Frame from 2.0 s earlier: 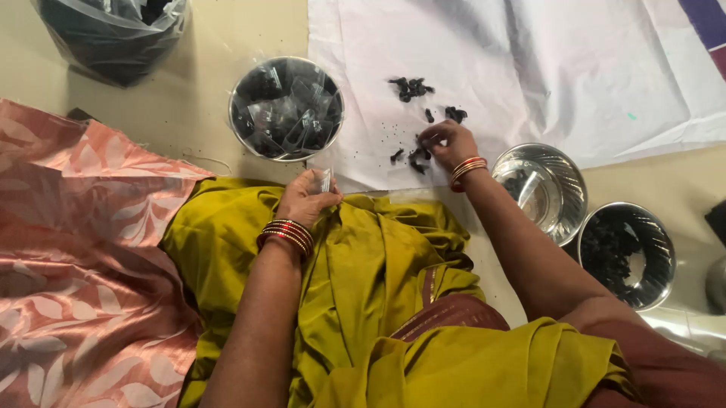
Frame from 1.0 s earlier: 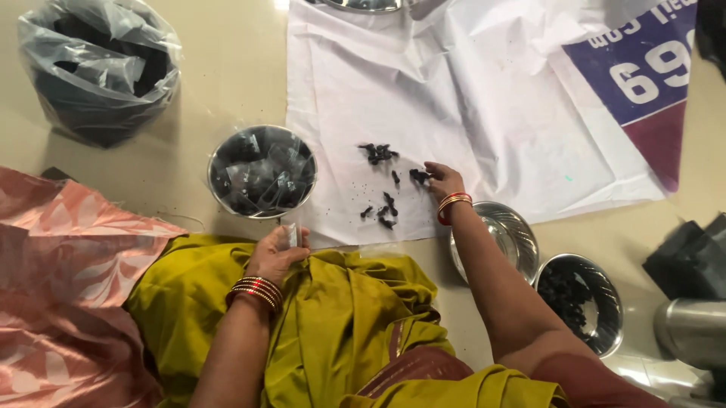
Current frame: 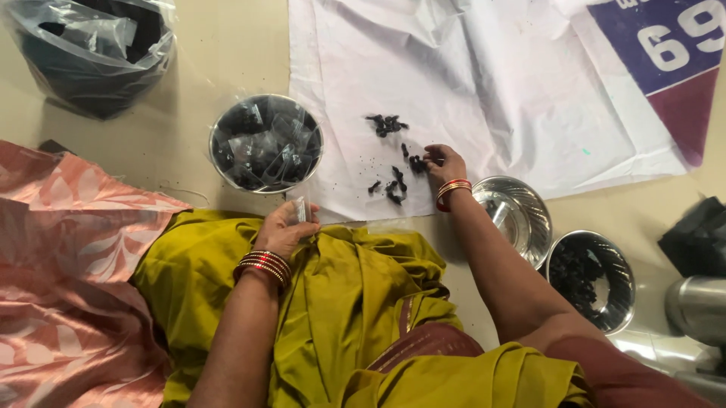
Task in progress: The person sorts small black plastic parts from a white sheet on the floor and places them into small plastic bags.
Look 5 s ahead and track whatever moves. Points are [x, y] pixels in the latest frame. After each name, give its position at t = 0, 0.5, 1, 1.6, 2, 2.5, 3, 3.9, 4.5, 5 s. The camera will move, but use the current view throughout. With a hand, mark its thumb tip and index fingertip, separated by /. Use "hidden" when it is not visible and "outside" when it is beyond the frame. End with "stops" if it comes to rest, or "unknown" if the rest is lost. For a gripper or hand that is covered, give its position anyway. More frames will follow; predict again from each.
bunch of small black plastic parts: [397, 186] [397, 186] [401, 180] [403, 175] [407, 173] [410, 173] [408, 172] [430, 172] [444, 156] [442, 161]
right hand: [430, 163]/[427, 149] [415, 175]/[425, 158] [425, 175]/[425, 161] [409, 177]/[412, 166] [413, 178]/[415, 175] [422, 178]/[427, 168] [421, 166]/[424, 156] [441, 154]/[432, 158] [436, 150]/[446, 142] [448, 148]/[444, 147]

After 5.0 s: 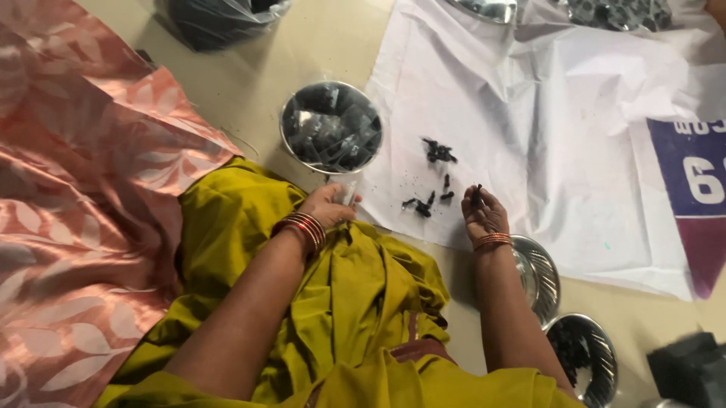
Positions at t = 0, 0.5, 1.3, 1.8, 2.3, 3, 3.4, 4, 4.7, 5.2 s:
bunch of small black plastic parts: [478, 198] [458, 197] [464, 195] [444, 203] [452, 197] [468, 213] [445, 213] [452, 219] [436, 198] [414, 200]
right hand: [483, 190]/[479, 189] [445, 196]/[453, 193] [470, 177]/[467, 181] [443, 191]/[443, 190] [439, 191]/[449, 199] [482, 192]/[472, 198] [433, 209]/[435, 210] [459, 211]/[462, 215] [430, 191]/[433, 196] [419, 196]/[414, 194]

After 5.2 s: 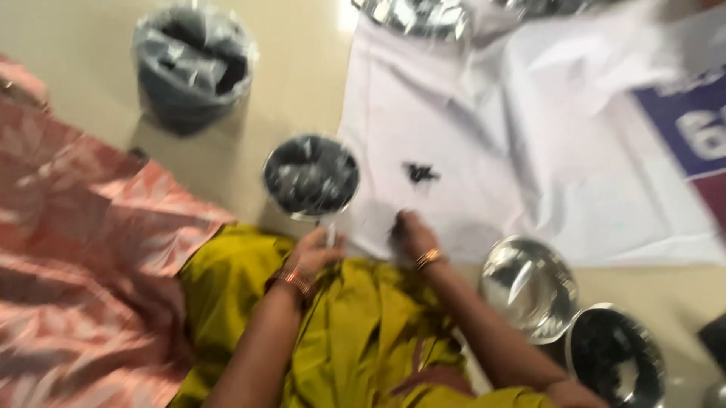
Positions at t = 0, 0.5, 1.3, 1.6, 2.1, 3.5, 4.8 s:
small clear plastic bag: [329, 236] [330, 240] [338, 244] [341, 244] [349, 245] [361, 270] [362, 259]
bunch of small black plastic parts: [400, 228] [438, 215] [445, 213] [448, 212] [424, 241] [394, 258] [394, 254]
left hand: [340, 252]/[341, 238] [342, 259]/[342, 244] [348, 262]/[350, 246] [345, 250]/[347, 236] [338, 263]/[341, 240] [366, 274]/[370, 223] [356, 243]/[348, 243]
right hand: [404, 222]/[399, 221] [428, 206]/[427, 209] [436, 190]/[440, 184] [446, 203]/[441, 202] [426, 206]/[416, 227] [371, 254]/[364, 264] [373, 250]/[370, 256]

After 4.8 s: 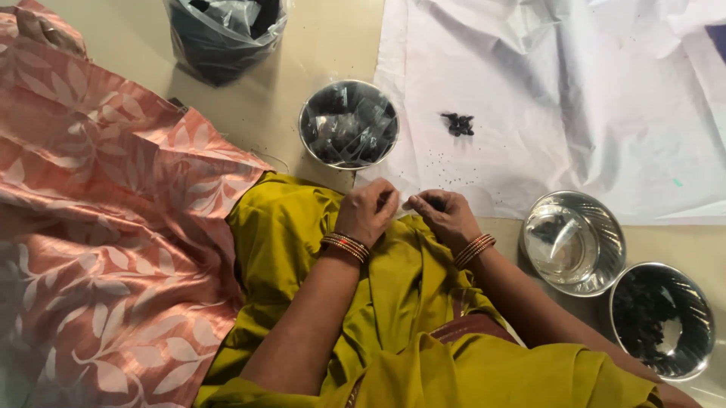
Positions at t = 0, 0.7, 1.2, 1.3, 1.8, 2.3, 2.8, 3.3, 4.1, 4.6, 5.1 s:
small clear plastic bag: [402, 209] [402, 223] [408, 209] [408, 211] [407, 210] [402, 207] [425, 204] [433, 208] [400, 177] [349, 162] [375, 178]
bunch of small black plastic parts: [434, 203] [432, 206] [424, 208] [424, 208] [428, 201] [472, 189] [468, 174] [459, 180] [402, 172] [349, 157] [380, 175]
left hand: [395, 192]/[387, 192] [398, 216]/[397, 217] [401, 219]/[394, 213] [403, 219]/[397, 211] [401, 228]/[408, 190] [412, 217]/[410, 190] [436, 220]/[428, 194] [441, 224]/[434, 196] [415, 186]/[402, 154] [367, 171]/[346, 139] [383, 193]/[377, 157]
right hand: [413, 199]/[410, 206] [409, 207]/[411, 216] [408, 217]/[422, 215] [411, 218]/[425, 214] [408, 214]/[423, 211] [477, 156]/[463, 183] [494, 137]/[469, 159] [465, 146]/[457, 146] [491, 144]/[472, 149] [405, 199]/[397, 194] [434, 176]/[424, 161]

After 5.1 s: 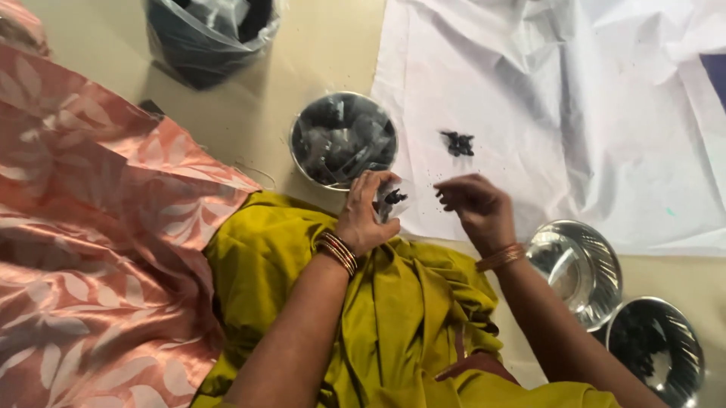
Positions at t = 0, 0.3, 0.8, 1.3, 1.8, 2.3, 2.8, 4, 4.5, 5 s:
small clear plastic bag: [388, 202] [394, 205] [367, 203] [346, 211] [343, 227] [341, 233] [355, 231] [373, 248] [371, 251] [377, 263]
bunch of small black plastic parts: [394, 198] [400, 201] [370, 201] [346, 211] [343, 227] [341, 232] [356, 227] [369, 245] [368, 254] [377, 268]
small black plastic part: hidden hidden hidden hidden [508, 156] [511, 139] [423, 211] hidden hidden hidden
left hand: [395, 217]/[392, 180] [403, 221]/[401, 182] [385, 224]/[376, 184] [363, 234]/[346, 197] [358, 249]/[346, 209] [355, 255]/[343, 220] [377, 246]/[361, 206] [389, 256]/[368, 206] [348, 236]/[345, 231] [363, 249]/[365, 242]
right hand: [449, 203]/[441, 186] [457, 193]/[454, 185] [523, 184]/[510, 179] [530, 196]/[515, 182] [509, 157]/[506, 160] [510, 140]/[505, 145] [442, 209]/[440, 199] [392, 252]/[369, 242] [390, 267]/[400, 262] [391, 263]/[395, 238]

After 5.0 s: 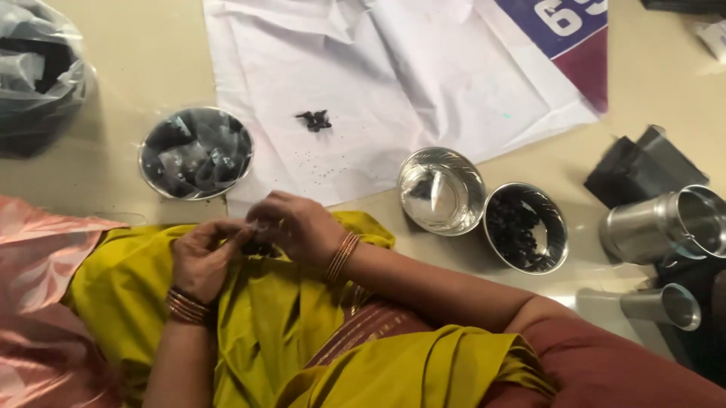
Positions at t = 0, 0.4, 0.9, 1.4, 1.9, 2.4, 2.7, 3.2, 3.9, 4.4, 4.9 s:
small clear plastic bag: [259, 240] [261, 241] [260, 238] [341, 185] [457, 172] [449, 175] hidden hidden hidden hidden hidden
bunch of small black plastic parts: [260, 245] [287, 225] [314, 206] [341, 187] [455, 175] [449, 177] hidden hidden hidden hidden hidden
small clear packet of black parts: [427, 189] [427, 189] [427, 189] [427, 189] [427, 189] [427, 189] [427, 189] [416, 191] [431, 162] [426, 152] [432, 164]
left hand: [245, 234]/[246, 226] [259, 245]/[257, 234] [257, 245]/[256, 234] [273, 244]/[269, 213] [280, 244]/[261, 257] [280, 246]/[265, 256] [280, 247]/[265, 257] [281, 250]/[259, 263] stops
right hand: [261, 234]/[254, 209] [273, 229]/[271, 222] [270, 239]/[272, 223] [359, 183]/[354, 171] [460, 169]/[464, 165] [458, 170]/[471, 140] [416, 189]/[420, 162] [419, 181]/[423, 175] [431, 162]/[429, 158] [426, 158]/[417, 142] [420, 217]/[412, 194]

